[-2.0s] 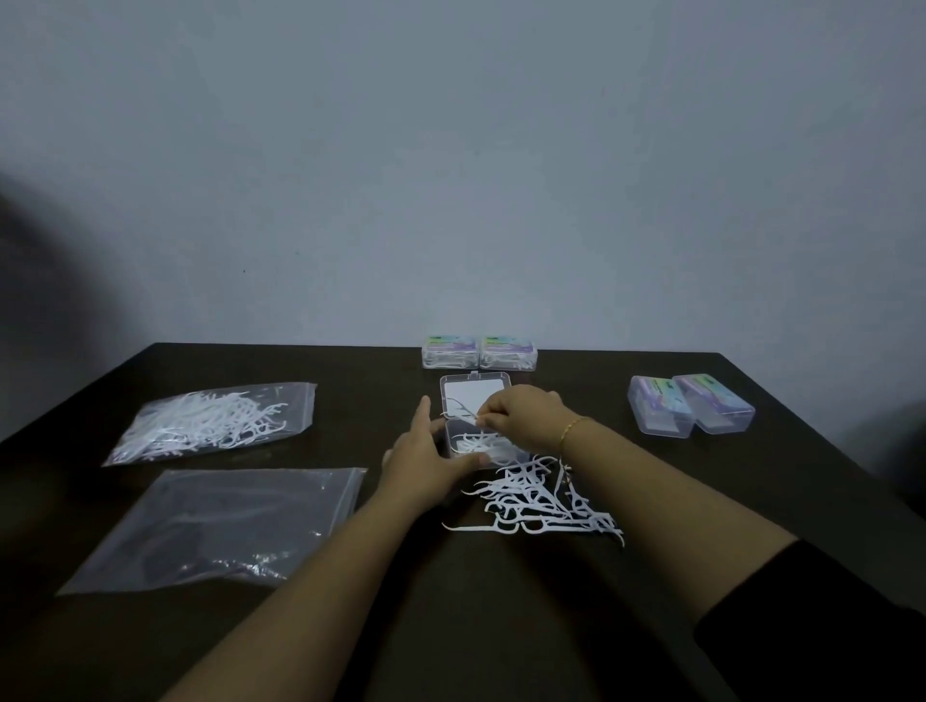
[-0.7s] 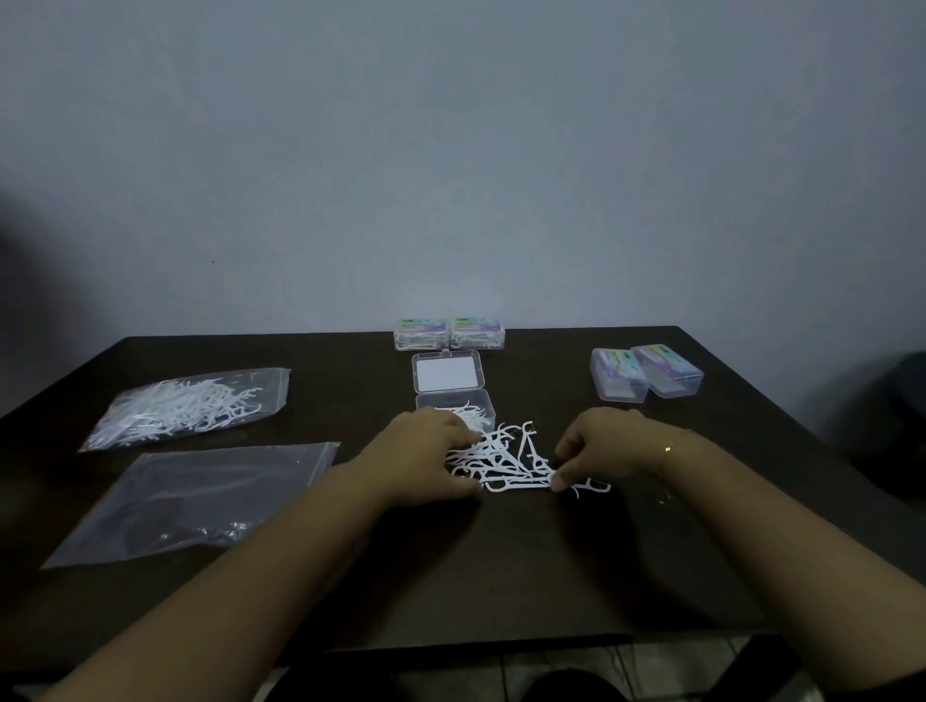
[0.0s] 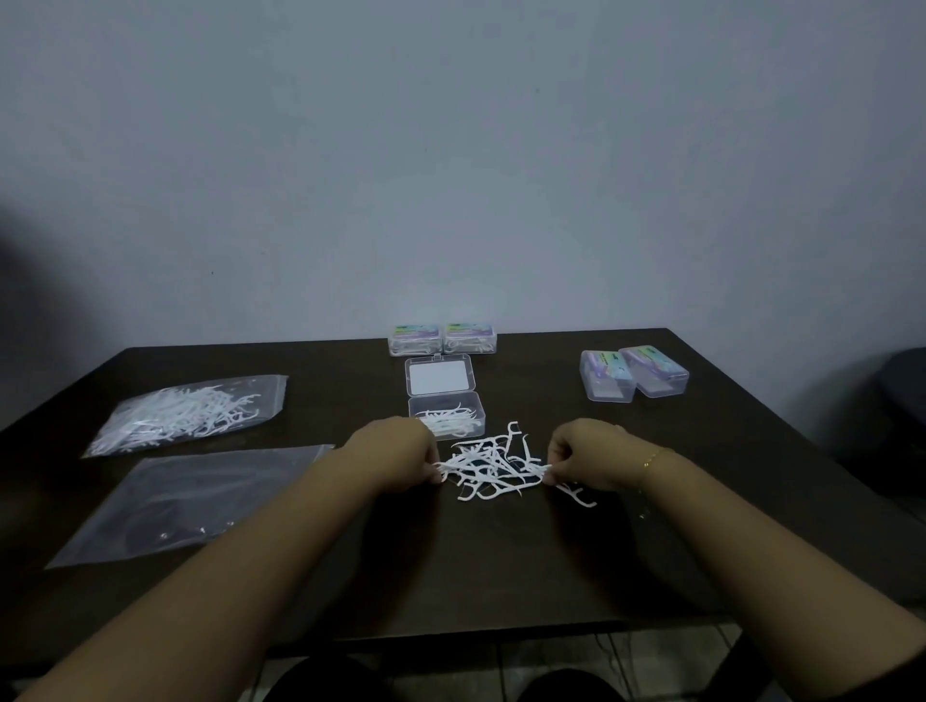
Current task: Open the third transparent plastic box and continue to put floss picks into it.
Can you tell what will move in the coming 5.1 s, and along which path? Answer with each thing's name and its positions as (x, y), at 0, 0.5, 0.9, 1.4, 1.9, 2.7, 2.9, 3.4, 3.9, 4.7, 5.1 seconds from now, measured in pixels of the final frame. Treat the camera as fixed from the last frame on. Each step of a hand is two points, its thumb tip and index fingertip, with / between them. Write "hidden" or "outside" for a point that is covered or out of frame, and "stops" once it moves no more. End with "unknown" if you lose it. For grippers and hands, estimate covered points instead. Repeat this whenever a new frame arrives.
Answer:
left hand: (440, 473)/(436, 467) (444, 470)/(441, 470) (422, 466)/(420, 447) (420, 386)/(422, 370) (454, 401)/(456, 378) (447, 472)/(427, 465) (433, 463)/(422, 463) (435, 407)/(433, 409) (447, 402)/(446, 398) (442, 405)/(446, 400) (465, 420)/(448, 438)
right hand: (540, 475)/(550, 472) (538, 444)/(538, 446) (502, 398)/(485, 389) (468, 387)/(449, 385) (500, 376)/(491, 368) (500, 444)/(530, 438) (517, 437)/(533, 432) (518, 435)/(532, 435) (511, 386)/(515, 399) (461, 381)/(458, 387) (528, 427)/(544, 428)

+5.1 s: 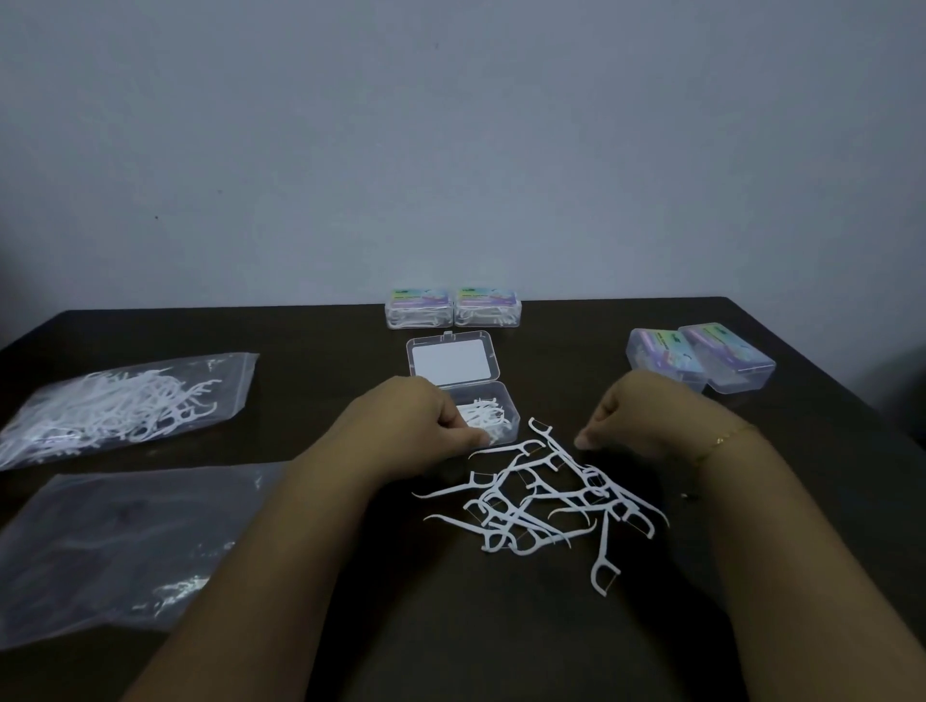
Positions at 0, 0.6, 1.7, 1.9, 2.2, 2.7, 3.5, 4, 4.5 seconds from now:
left hand: (489, 432)/(466, 454) (484, 485)/(478, 471) (475, 450)/(469, 460) (495, 441)/(488, 449) (528, 467)/(482, 469) (484, 484)/(473, 489) (432, 360)/(433, 375) (416, 349)/(417, 358) (455, 390)/(463, 386)
right hand: (572, 438)/(589, 437) (555, 468)/(576, 458) (554, 465)/(561, 464) (556, 459)/(560, 460) (553, 464)/(564, 458) (553, 467)/(560, 473) (476, 349)/(477, 360) (473, 399)/(478, 403) (544, 411)/(531, 399)

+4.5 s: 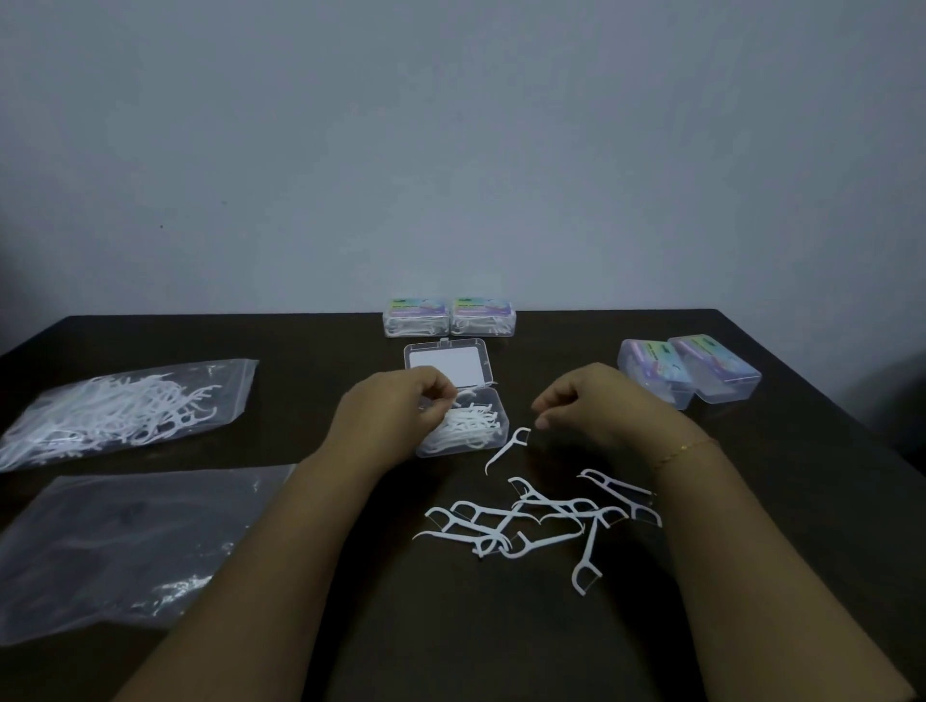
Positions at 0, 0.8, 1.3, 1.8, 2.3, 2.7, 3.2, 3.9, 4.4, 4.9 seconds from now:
small bunch of white floss picks: (619, 491) (619, 491) (619, 491) (620, 490) (617, 493) (607, 482) (586, 449) (454, 382) (442, 413) hidden
left hand: (449, 398)/(457, 393) (481, 432)/(485, 433) (464, 523)/(479, 490) (466, 525)/(459, 514) (450, 515)/(444, 513) (427, 392)/(421, 399) (436, 406)/(428, 397) (387, 377)/(394, 357) (375, 391)/(380, 366) (445, 419)/(452, 417)
right hand: (536, 418)/(524, 407) (553, 437)/(549, 443) (617, 480)/(620, 484) (605, 494)/(617, 478) (608, 488)/(619, 497) (592, 474)/(600, 489) (570, 437)/(584, 457) (437, 373)/(447, 382) (427, 399)/(443, 390) (506, 412)/(502, 412)

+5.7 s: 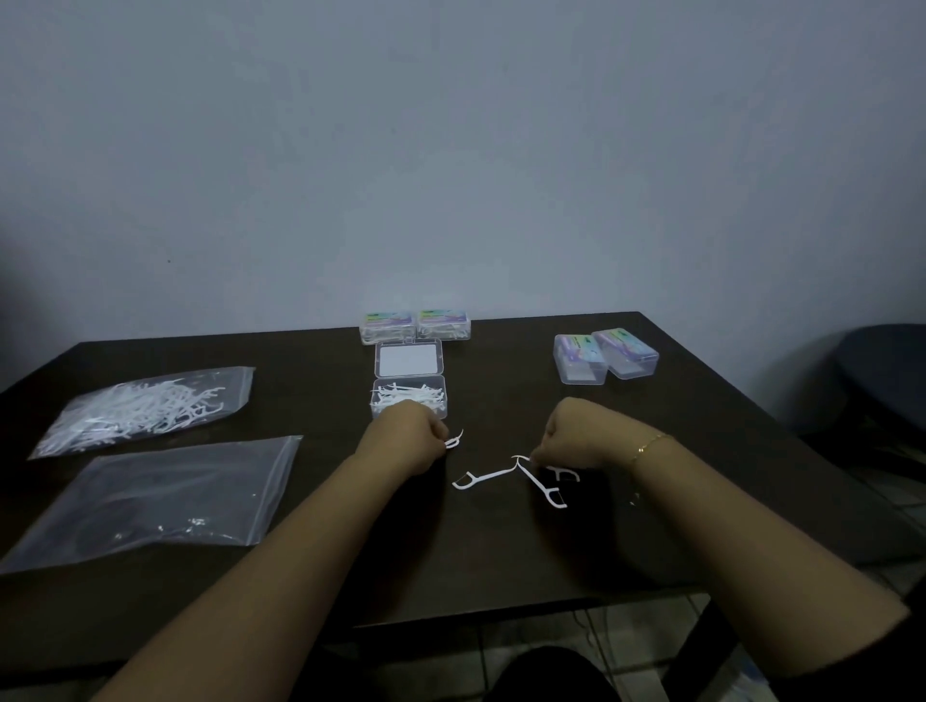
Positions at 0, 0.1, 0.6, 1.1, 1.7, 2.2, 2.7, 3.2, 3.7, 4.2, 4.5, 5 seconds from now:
clear hinged plastic box: (409, 382) (409, 382) (409, 382) (409, 382) (409, 382) (409, 382) (409, 382) (409, 382) (409, 382) (409, 382) (411, 382) (438, 370)
small bunch of white floss picks: (443, 443) (445, 445) (434, 454) (410, 464) (401, 418) (424, 360) hidden hidden hidden hidden hidden hidden
small bunch of white floss picks: (532, 473) (534, 476) (512, 448) (480, 471) (481, 465) (486, 459) (468, 397) (410, 385) hidden hidden hidden hidden
left hand: (435, 440)/(448, 435) (434, 443)/(442, 434) (427, 456)/(418, 462) (417, 467)/(404, 455) (410, 418)/(413, 417) (417, 365)/(420, 360) (375, 368)/(378, 356) (366, 384)/(370, 369) (373, 385)/(378, 372) (399, 389)/(396, 370) (399, 391)/(387, 365) (428, 375)/(412, 348)
right hand: (531, 458)/(546, 459) (525, 478)/(542, 467) (512, 444)/(520, 441) (474, 474)/(478, 465) (478, 473)/(489, 460) (486, 462)/(492, 457) (470, 401)/(471, 403) (403, 369)/(409, 372) (434, 370)/(430, 362) (414, 390)/(421, 377) (413, 383)/(417, 375) (434, 386)/(444, 359)

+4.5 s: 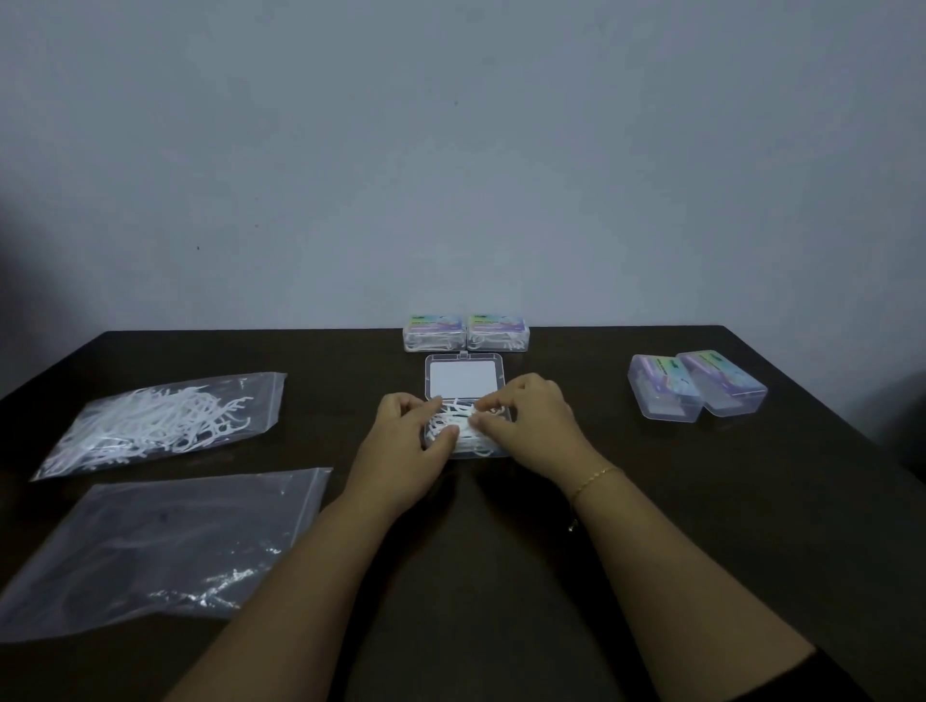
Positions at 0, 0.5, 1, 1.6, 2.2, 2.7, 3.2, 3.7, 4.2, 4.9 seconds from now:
clear hinged plastic box: (466, 408) (496, 394) stops
empty clear zip bag: (171, 549) (171, 549) (171, 549) (171, 549) (171, 549) (148, 519) (133, 500) (148, 440) (160, 423) (124, 459)
zip bag of floss picks: (162, 423) (162, 423) (162, 423) (162, 423) (163, 422) (276, 454) (317, 439) (328, 477) (319, 491) (312, 499)
left hand: (453, 421)/(437, 385) (487, 403)/(468, 366) (366, 413)/(372, 379) (224, 510)/(195, 470) (206, 500)/(200, 462) (233, 491)/(206, 462) (229, 488)/(232, 466) (225, 431)/(216, 416) (241, 394)/(246, 383) (405, 472)/(391, 515)
right hand: (470, 412)/(473, 399) (494, 416)/(504, 381) (390, 452)/(390, 419) (214, 540)/(224, 499) (247, 419)/(236, 404) (356, 503)/(361, 515) (333, 489)/(315, 443) (354, 535)/(322, 493) (341, 534)/(320, 498) (421, 485)/(408, 483)

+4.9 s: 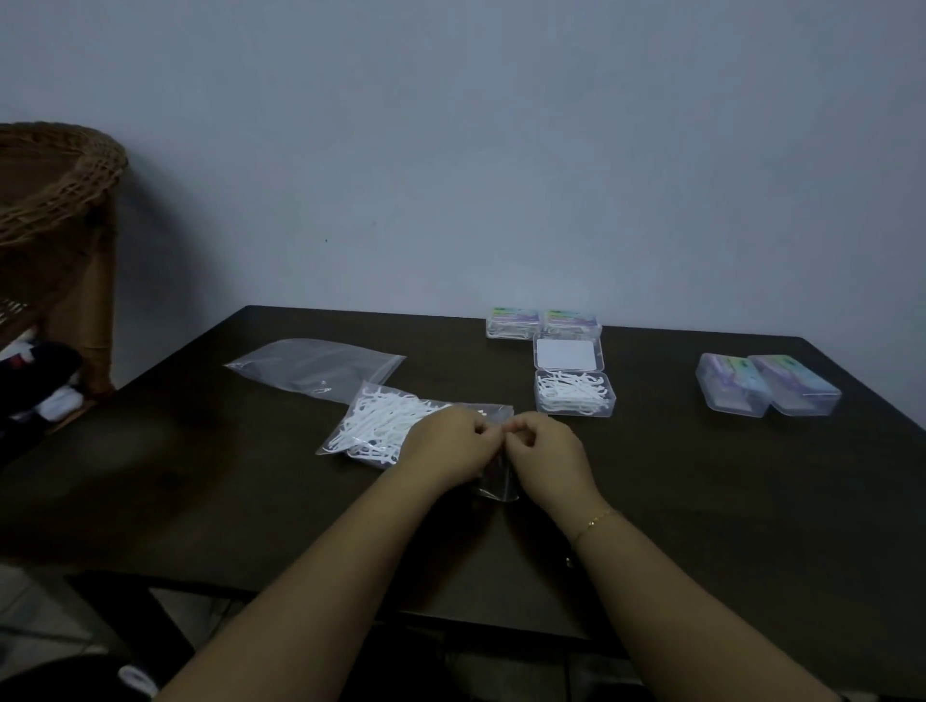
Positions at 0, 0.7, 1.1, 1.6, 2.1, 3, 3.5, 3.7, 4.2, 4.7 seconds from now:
zip bag of floss picks: (415, 439) (409, 437) (410, 437) (412, 433) (440, 442) (454, 431) (464, 419) stops
left hand: (493, 423)/(480, 455) (501, 432)/(487, 452) (493, 428)/(486, 452) (465, 420)/(462, 433) (502, 423)/(486, 397) (467, 466)/(456, 401) (466, 451)/(463, 381) (462, 451)/(462, 380) (470, 447)/(459, 379) (469, 441)/(455, 377)
right hand: (505, 435)/(495, 432) (491, 420)/(499, 450) (484, 430)/(500, 462) (518, 441)/(508, 438) (533, 457)/(515, 437) (561, 454)/(543, 441) (529, 457)/(529, 445) (525, 455)/(526, 448) (529, 464)/(521, 452) (513, 460)/(514, 450)

